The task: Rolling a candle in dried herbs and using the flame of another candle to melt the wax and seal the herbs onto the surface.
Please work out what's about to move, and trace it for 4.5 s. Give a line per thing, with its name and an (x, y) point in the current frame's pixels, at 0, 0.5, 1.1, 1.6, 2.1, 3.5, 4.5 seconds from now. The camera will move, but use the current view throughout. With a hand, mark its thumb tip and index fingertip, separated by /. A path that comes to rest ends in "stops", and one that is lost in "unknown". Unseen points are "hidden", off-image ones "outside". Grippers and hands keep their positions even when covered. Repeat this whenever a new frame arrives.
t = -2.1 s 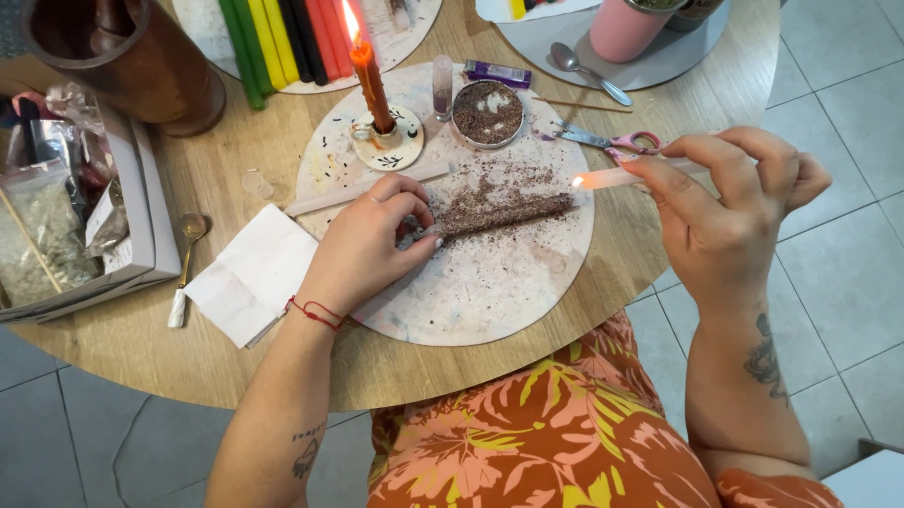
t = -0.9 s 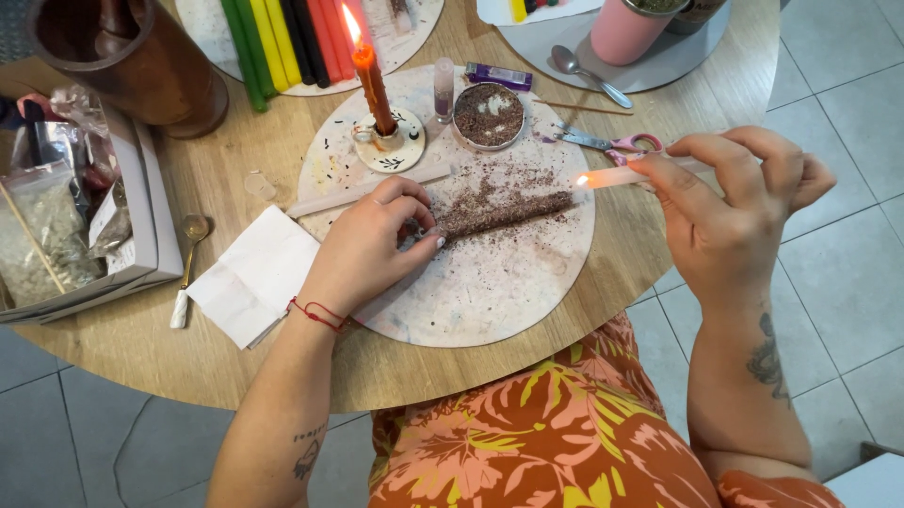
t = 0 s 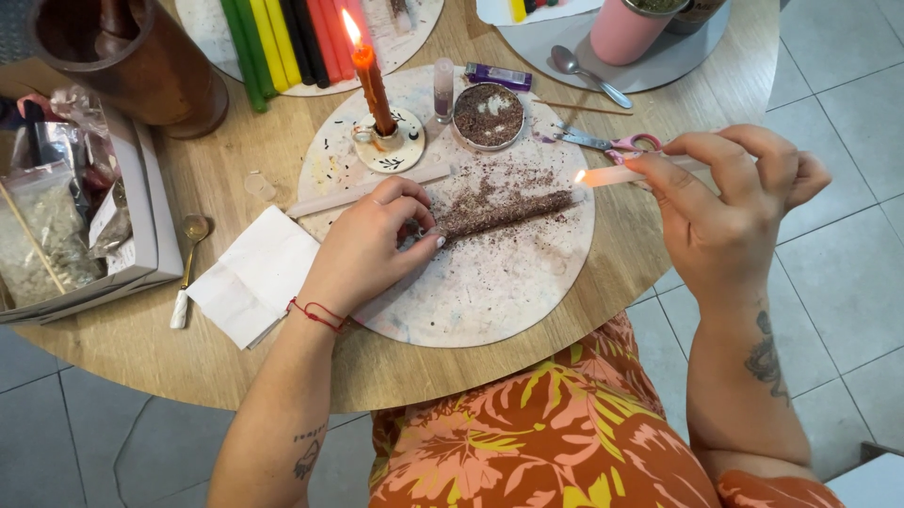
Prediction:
right hand: (644, 152)/(630, 157) (638, 152)/(621, 160) (642, 151)/(621, 160) (641, 151)/(618, 161) (648, 149)/(623, 160) (651, 141)/(619, 160) (646, 139)/(611, 157)

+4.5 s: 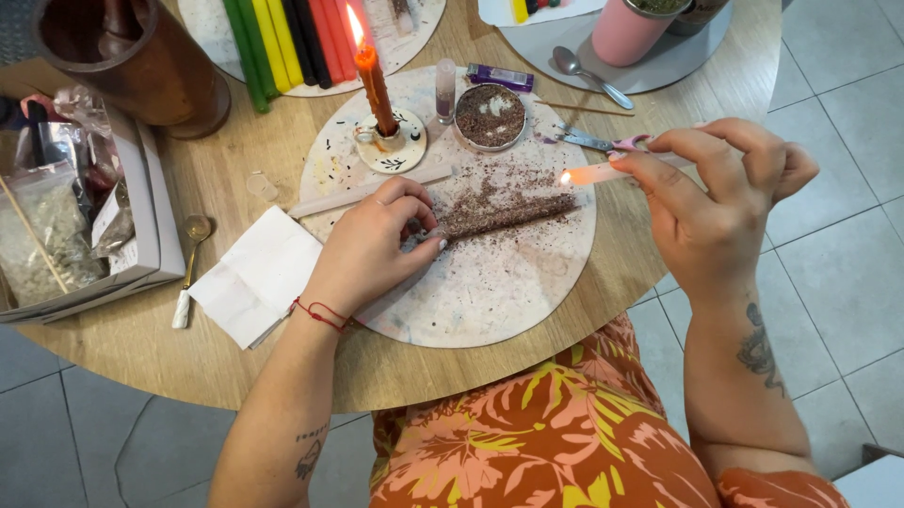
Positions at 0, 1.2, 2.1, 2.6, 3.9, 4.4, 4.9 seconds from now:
right hand: (649, 140)/(613, 158) (627, 139)/(609, 153) (629, 136)/(601, 155) (623, 137)/(601, 156) (625, 140)/(608, 152) (629, 139)/(608, 154) (634, 141)/(616, 155)

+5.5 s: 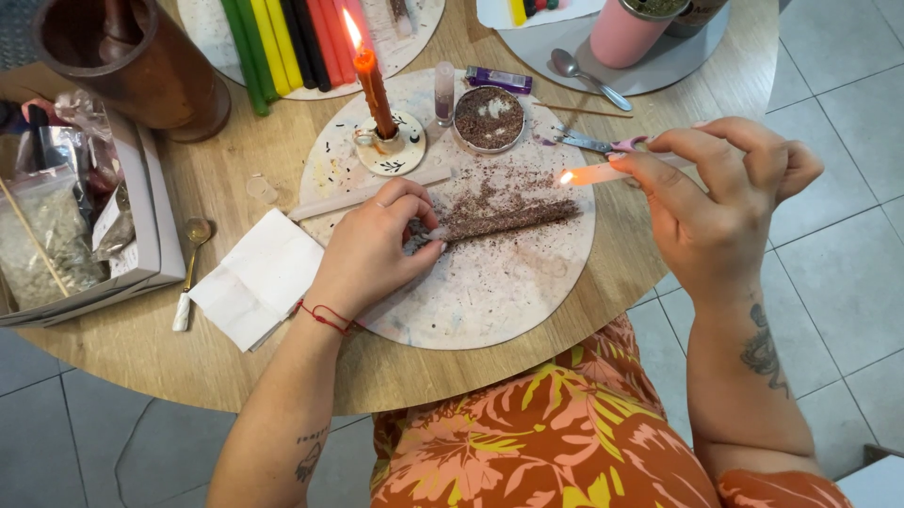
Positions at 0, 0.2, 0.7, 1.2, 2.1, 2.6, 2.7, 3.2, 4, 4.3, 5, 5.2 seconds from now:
thin white lit candle: (627, 168) (629, 167) (627, 169) (616, 166) (606, 163) (605, 162) (605, 162) (603, 162) (598, 162) stops
right hand: (646, 139)/(615, 157) (654, 138)/(616, 156) (647, 141)/(614, 157) (627, 138)/(604, 155) (610, 138)/(594, 153) (607, 135)/(594, 155) (606, 136)/(595, 154) (596, 139)/(593, 153) (603, 133)/(587, 154) (600, 132)/(581, 155) stops

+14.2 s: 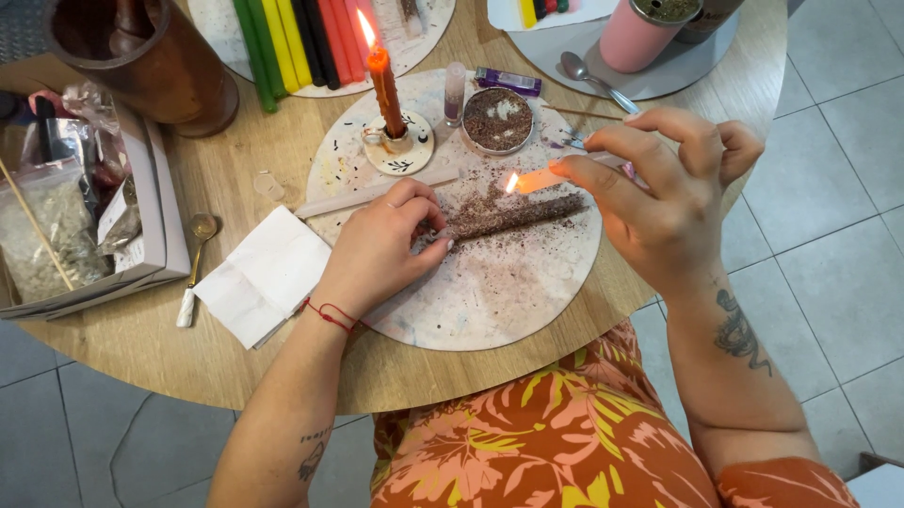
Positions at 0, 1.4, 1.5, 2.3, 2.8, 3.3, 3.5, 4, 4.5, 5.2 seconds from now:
thin white lit candle: (572, 172) (565, 175) (565, 175) (560, 173) (559, 174) (557, 174) (557, 174) (552, 176) stops
right hand: (589, 137)/(558, 165) (573, 149)/(550, 165) (573, 147)/(547, 167) (569, 148)/(544, 164) (570, 144)/(545, 162) (564, 148)/(545, 164) (564, 150)/(543, 163) (567, 148)/(537, 166) stops

